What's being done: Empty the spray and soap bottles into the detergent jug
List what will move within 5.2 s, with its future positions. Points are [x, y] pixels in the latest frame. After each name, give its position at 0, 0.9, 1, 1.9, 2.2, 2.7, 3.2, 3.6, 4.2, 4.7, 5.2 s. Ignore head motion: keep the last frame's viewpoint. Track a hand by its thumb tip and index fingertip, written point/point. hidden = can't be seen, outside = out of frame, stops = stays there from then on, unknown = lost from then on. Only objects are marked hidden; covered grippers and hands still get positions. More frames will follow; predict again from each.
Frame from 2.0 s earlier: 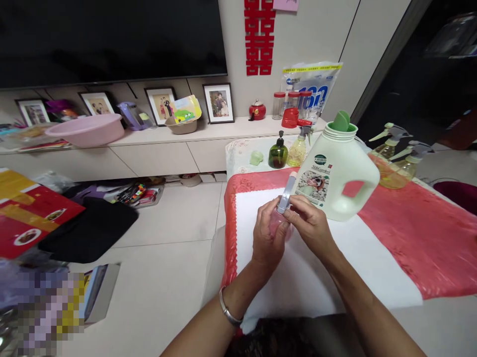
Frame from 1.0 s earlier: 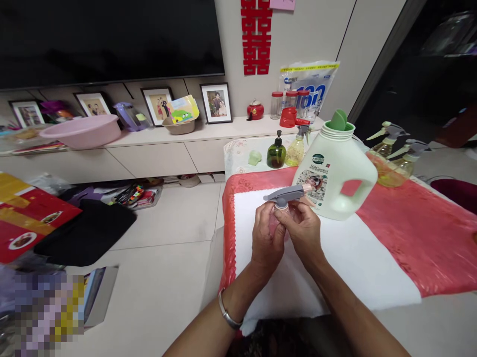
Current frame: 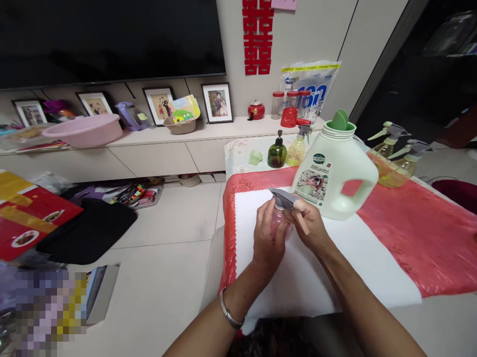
pink spray bottle: [277, 220] [278, 221] [278, 221] [276, 220] [277, 219] [280, 216] [281, 215] [282, 213] [282, 213] [358, 233] [447, 196]
grey spray head with pink trigger: [285, 198] [287, 198] [288, 198] [286, 199] [288, 199] [289, 192] [289, 191] [298, 180] [291, 180] [412, 188] outside
left hand: [284, 220]/[275, 198] [287, 220]/[275, 195] [287, 219]/[274, 194] [285, 218]/[270, 195] [287, 220]/[268, 194] [295, 233]/[274, 199] [296, 231]/[272, 198] [295, 230]/[271, 199] [291, 235]/[269, 201] [287, 235]/[283, 210] [288, 227]/[287, 214]
right hand: [280, 211]/[278, 206] [277, 214]/[280, 203] [283, 211]/[278, 205] [281, 208]/[277, 204] [283, 211]/[276, 203] [283, 204]/[279, 199] [282, 204]/[281, 198] [292, 199]/[287, 191] [276, 234]/[279, 193] [347, 250]/[356, 197] [423, 192]/outside

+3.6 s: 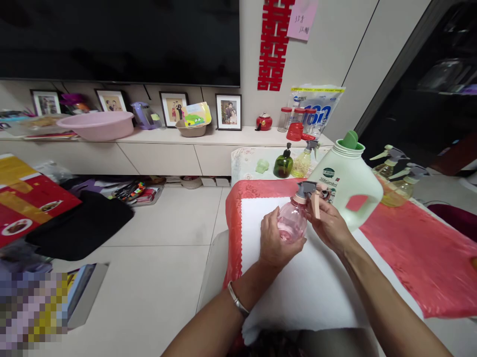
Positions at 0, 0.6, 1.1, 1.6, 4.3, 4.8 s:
pink spray bottle: [291, 221] [291, 221] [362, 243] [442, 218] [419, 210] [419, 210]
grey spray head with pink trigger: [308, 190] [301, 190] [418, 206] outside [453, 185] [453, 185]
yellow spray bottle: [302, 165] [302, 165] [302, 165] [302, 165] [302, 165] [309, 157]
left hand: [301, 239]/[279, 207] [298, 244]/[278, 208] [295, 242]/[292, 218] [295, 236]/[294, 223] [321, 142]/[319, 134] [317, 137]/[323, 134]
right hand: [304, 208]/[296, 200] [286, 240]/[288, 202] [357, 259]/[363, 210] [422, 212]/outside unknown

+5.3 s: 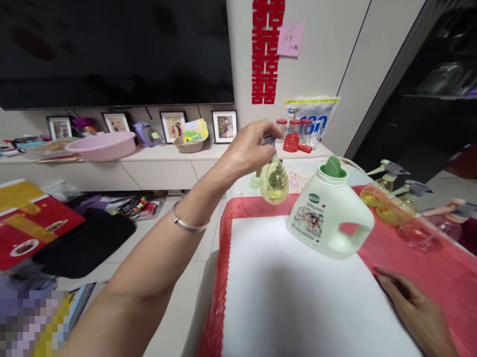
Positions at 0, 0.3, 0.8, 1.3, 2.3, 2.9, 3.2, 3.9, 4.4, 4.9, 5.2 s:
yellow spray bottle: [274, 181] [265, 245] [274, 252] [277, 255] [283, 253] [279, 252] [277, 252] [277, 252] [280, 253] [265, 244] [263, 243]
grey spray head with green trigger: [269, 143] [262, 217] [278, 231] [290, 236] [298, 233] [288, 226] [286, 225] [283, 221] [311, 204] [330, 226] [296, 256]
left hand: [267, 152]/[282, 142] [260, 221]/[276, 210] [247, 211]/[270, 211] [289, 275]/[284, 236] [297, 268]/[280, 242] [294, 264]/[275, 240] [295, 262]/[275, 241] [293, 262]/[274, 241] [295, 267]/[276, 241] [279, 251]/[258, 232] [276, 248]/[256, 230]
right hand: [380, 278]/[377, 272] [385, 276]/[387, 266] [267, 256]/[281, 222] [289, 259]/[284, 238] [283, 246]/[279, 233] [280, 239]/[284, 213] [273, 240]/[284, 209] [276, 236]/[286, 207] [294, 213]/[297, 196] [322, 243]/[325, 231] [302, 260]/[301, 264]

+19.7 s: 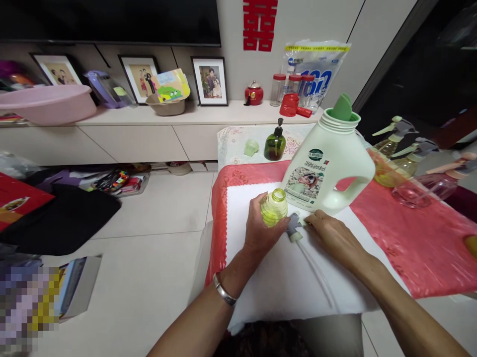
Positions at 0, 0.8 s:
right hand: [313, 227]/[308, 228] [307, 223]/[317, 234]

